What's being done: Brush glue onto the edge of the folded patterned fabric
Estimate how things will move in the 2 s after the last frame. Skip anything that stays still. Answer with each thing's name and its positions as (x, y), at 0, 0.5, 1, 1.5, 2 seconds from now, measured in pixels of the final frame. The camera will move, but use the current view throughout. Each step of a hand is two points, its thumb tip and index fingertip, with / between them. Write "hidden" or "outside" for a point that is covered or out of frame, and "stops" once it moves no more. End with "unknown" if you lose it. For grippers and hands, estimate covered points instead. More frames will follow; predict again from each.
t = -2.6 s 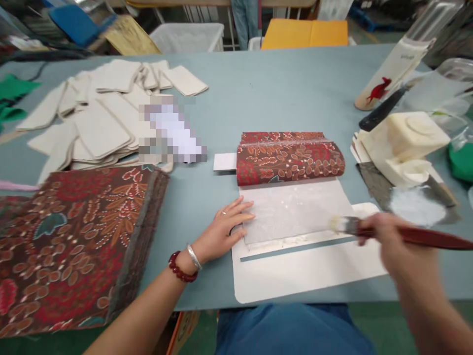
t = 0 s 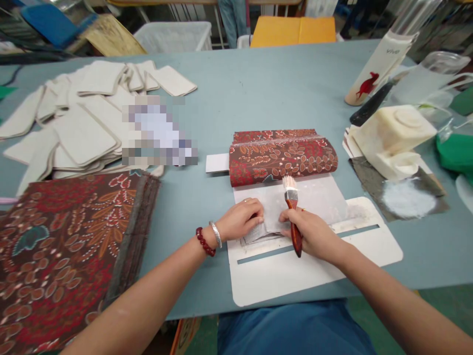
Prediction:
glue brush with red-brown handle: (293, 217) (286, 214) (306, 212) (302, 212) (299, 212)
left hand: (266, 219)/(259, 222) (270, 226)/(268, 224) (275, 215)/(273, 217) (275, 214)/(272, 218) (275, 227)/(277, 227)
right hand: (285, 232)/(282, 224) (287, 224)/(280, 223) (294, 224)/(294, 219) (297, 222)/(292, 221) (293, 219)/(287, 219)

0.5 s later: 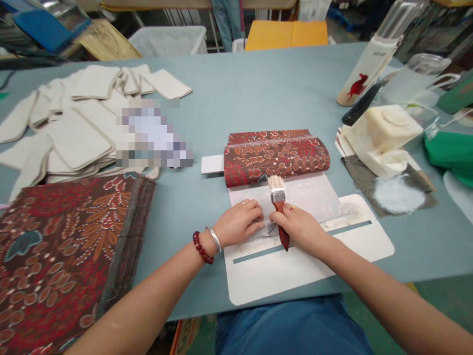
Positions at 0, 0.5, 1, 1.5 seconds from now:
glue brush with red-brown handle: (281, 213) (300, 210) (296, 210) (293, 210)
left hand: (265, 225)/(264, 223) (271, 214)/(268, 216) (271, 213)/(267, 217) (270, 226)/(272, 226)
right hand: (282, 223)/(275, 222) (289, 223)/(289, 217) (292, 220)/(286, 219) (288, 218)/(282, 218)

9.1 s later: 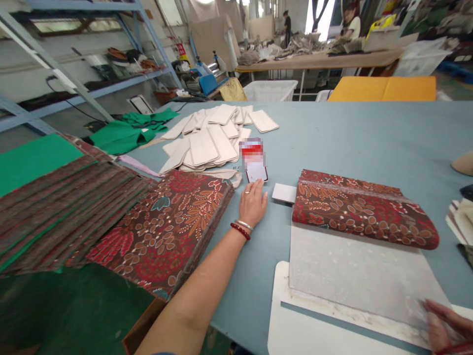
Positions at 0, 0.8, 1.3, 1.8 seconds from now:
glue brush with red-brown handle: hidden hidden (327, 294) (330, 308)
left hand: (266, 194)/(265, 181) (280, 207)/(284, 197) (287, 269)/(313, 268) (292, 267)/(310, 265)

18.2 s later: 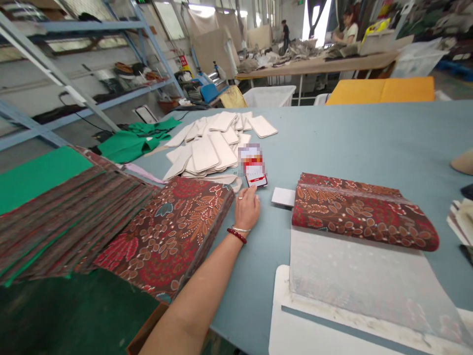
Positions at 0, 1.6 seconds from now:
left hand: (257, 197)/(258, 186) (241, 140)/(248, 146)

